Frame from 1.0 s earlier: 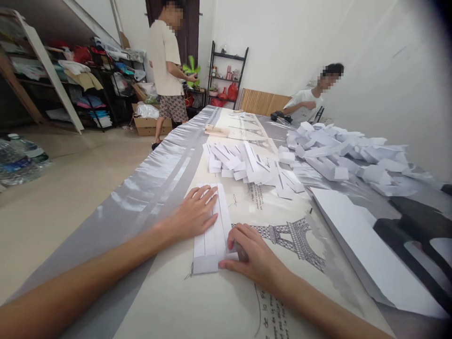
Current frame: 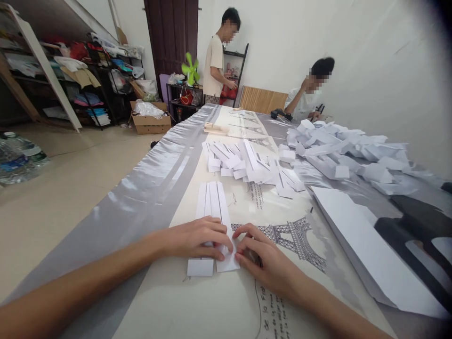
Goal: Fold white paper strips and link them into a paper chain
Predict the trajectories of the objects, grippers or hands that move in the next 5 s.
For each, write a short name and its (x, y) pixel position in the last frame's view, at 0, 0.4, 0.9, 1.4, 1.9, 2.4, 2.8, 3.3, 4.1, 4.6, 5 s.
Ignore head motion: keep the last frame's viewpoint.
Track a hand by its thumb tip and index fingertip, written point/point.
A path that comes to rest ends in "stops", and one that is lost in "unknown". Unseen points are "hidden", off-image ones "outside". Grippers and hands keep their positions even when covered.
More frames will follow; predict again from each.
folded white paper sleeve with center seam: (222, 224) (221, 224) (222, 224) (221, 225) (220, 225) (218, 224) (219, 224) (219, 221) (218, 211) stops
left hand: (227, 261)/(229, 256) (226, 261)/(228, 260) (225, 261)/(230, 261) (226, 261)/(237, 250) (227, 272)/(239, 251) (226, 280)/(240, 249) (226, 278)/(239, 248) (229, 269)/(239, 243) (234, 256)/(237, 247) (228, 253)/(233, 251) (229, 261)/(229, 261)
right hand: (241, 255)/(242, 262) (240, 265)/(246, 274) (245, 265)/(246, 273) (243, 275)/(222, 279) (244, 270)/(228, 277) (251, 270)/(233, 279) (250, 275)/(239, 280) (238, 271)/(243, 276) (247, 251)/(238, 250) (252, 246)/(243, 251) (247, 250)/(239, 254)

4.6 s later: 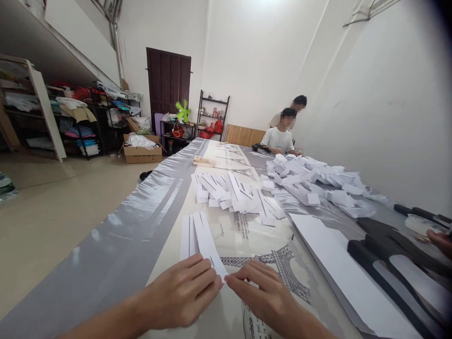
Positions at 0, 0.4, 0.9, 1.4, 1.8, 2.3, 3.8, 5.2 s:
folded white paper sleeve with end flap: (186, 260) (186, 260) (189, 265) (190, 264) (196, 265) (197, 263) (193, 266) (193, 266)
folded white paper sleeve with center seam: (206, 245) (206, 244) (272, 208) (268, 209) stops
long white paper strip: (337, 269) (337, 269) (337, 269) (337, 269) (337, 269) (332, 262) (248, 286) (239, 288)
left hand: (216, 287)/(221, 286) (217, 296)/(218, 297) (199, 245)/(206, 238) (201, 247)/(204, 247) (203, 250)/(208, 244) (202, 253)/(208, 246) (210, 273)/(219, 264) (209, 263)/(214, 262)
right hand: (238, 279)/(231, 285) (235, 284)/(227, 289) (290, 227)/(290, 220) (277, 226)/(270, 221) (282, 224)/(285, 210) (310, 237)/(309, 244) (246, 252)/(243, 255) (237, 286)/(220, 261)

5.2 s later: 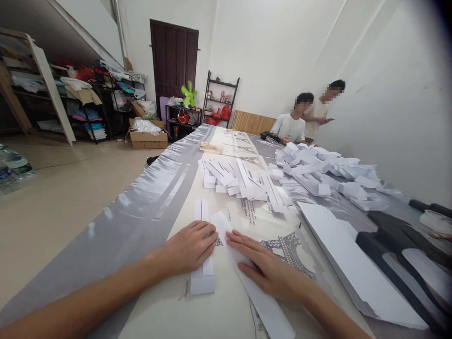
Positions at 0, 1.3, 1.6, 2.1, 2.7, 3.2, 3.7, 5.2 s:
left hand: (216, 243)/(221, 243) (214, 242)/(220, 240) (217, 246)/(224, 237) (219, 244)/(225, 240) (229, 239)/(228, 239) (228, 243)/(235, 232) (222, 238)/(229, 228) (220, 237)/(227, 222)

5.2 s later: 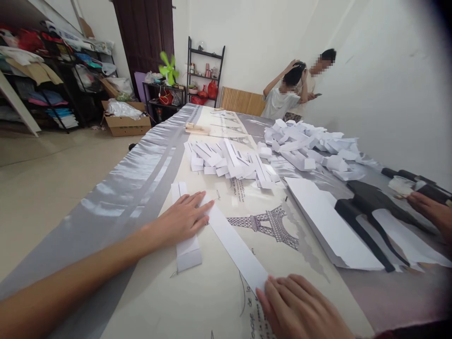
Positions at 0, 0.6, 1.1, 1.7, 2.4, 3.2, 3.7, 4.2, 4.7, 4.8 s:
long white paper strip: (234, 244) (237, 224) (235, 232) (231, 236) (225, 213) (219, 219) (226, 225) (227, 225) (241, 214) (252, 211)
left hand: (208, 217)/(215, 203) (208, 217)/(209, 212) (211, 220)/(209, 225) (216, 226)/(211, 236) (190, 200)/(185, 208) (199, 218)/(199, 222) (208, 227)/(208, 231) (206, 227)/(206, 230) (191, 210)/(193, 215) (193, 208)/(197, 210)
right hand: (261, 284)/(270, 300) (228, 219)/(220, 218) (222, 221)/(219, 227) (221, 226)/(217, 232) (256, 204)/(259, 211) (227, 219)/(224, 223) (222, 221)/(221, 230) (223, 221)/(221, 229) (241, 207)/(237, 218) (242, 206)/(238, 217)

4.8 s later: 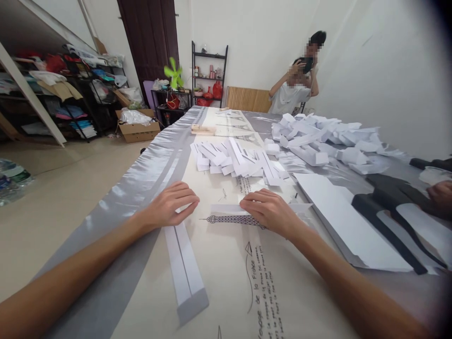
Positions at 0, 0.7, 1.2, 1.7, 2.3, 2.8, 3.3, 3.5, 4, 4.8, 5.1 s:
long white paper strip: (258, 208) (236, 216) (221, 206) (219, 200) (222, 197) (223, 210) (221, 215) (218, 206) (216, 198) (241, 178) (273, 184)
left hand: (199, 206)/(203, 208) (213, 216)/(216, 219) (196, 195)/(196, 198) (186, 186)/(185, 189) (185, 182)/(182, 187) (205, 209)/(203, 211) (208, 215)/(212, 218) (196, 204)/(198, 206) (177, 191)/(182, 193) (196, 196)/(194, 204) (213, 226)/(209, 234)
right hand: (248, 203)/(244, 214) (230, 213)/(226, 222) (247, 201)/(244, 208) (261, 194)/(260, 202) (261, 193)/(258, 196) (246, 214)/(242, 221) (232, 218)/(229, 224) (242, 209)/(237, 214) (256, 200)/(250, 202) (267, 183)/(261, 187) (266, 182)/(266, 199)

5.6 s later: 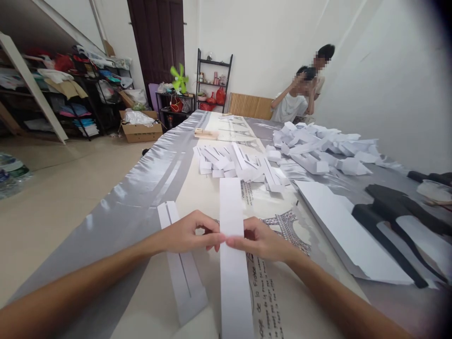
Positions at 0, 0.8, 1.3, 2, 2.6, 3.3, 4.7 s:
long white paper strip: (234, 250) (231, 227) (227, 230) (215, 210) (204, 193) (209, 194) (202, 185)
left hand: (226, 238)/(217, 251) (221, 211)/(215, 223) (197, 185)/(194, 193) (182, 174)/(179, 179) (168, 168)/(165, 171) (180, 172)/(180, 178) (184, 173)/(178, 184)
right hand: (227, 244)/(222, 250) (221, 238)/(234, 243) (224, 246)/(235, 249) (224, 239)/(233, 245) (228, 228)/(238, 238) (229, 226)/(237, 236) (227, 227)/(235, 235)

